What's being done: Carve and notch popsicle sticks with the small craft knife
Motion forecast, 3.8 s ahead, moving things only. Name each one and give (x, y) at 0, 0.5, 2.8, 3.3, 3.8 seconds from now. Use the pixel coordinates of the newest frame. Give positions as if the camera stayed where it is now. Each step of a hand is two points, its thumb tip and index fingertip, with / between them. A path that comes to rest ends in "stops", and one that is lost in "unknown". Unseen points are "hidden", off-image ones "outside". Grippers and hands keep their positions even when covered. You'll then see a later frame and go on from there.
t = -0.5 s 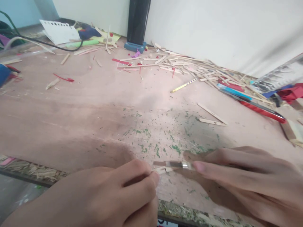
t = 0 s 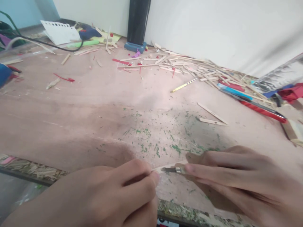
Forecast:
small craft knife: (179, 170) (179, 175) hidden hidden (180, 180)
wooden popsicle stick with a dark mark: (163, 168) (165, 168) (166, 181) stops
left hand: (150, 202)/(153, 198) (150, 206)/(153, 199) (149, 212)/(156, 203) (148, 209)/(154, 202) (149, 209)/(156, 200)
right hand: (208, 174)/(181, 169) (217, 184)/(187, 176) unknown

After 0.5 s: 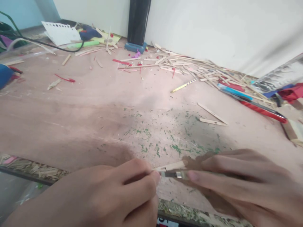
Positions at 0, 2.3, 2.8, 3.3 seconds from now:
wooden popsicle stick with a dark mark: (166, 168) (166, 181) stops
left hand: (151, 205)/(154, 199) (150, 212)/(156, 202) (148, 209)/(155, 201) (149, 208)/(156, 199)

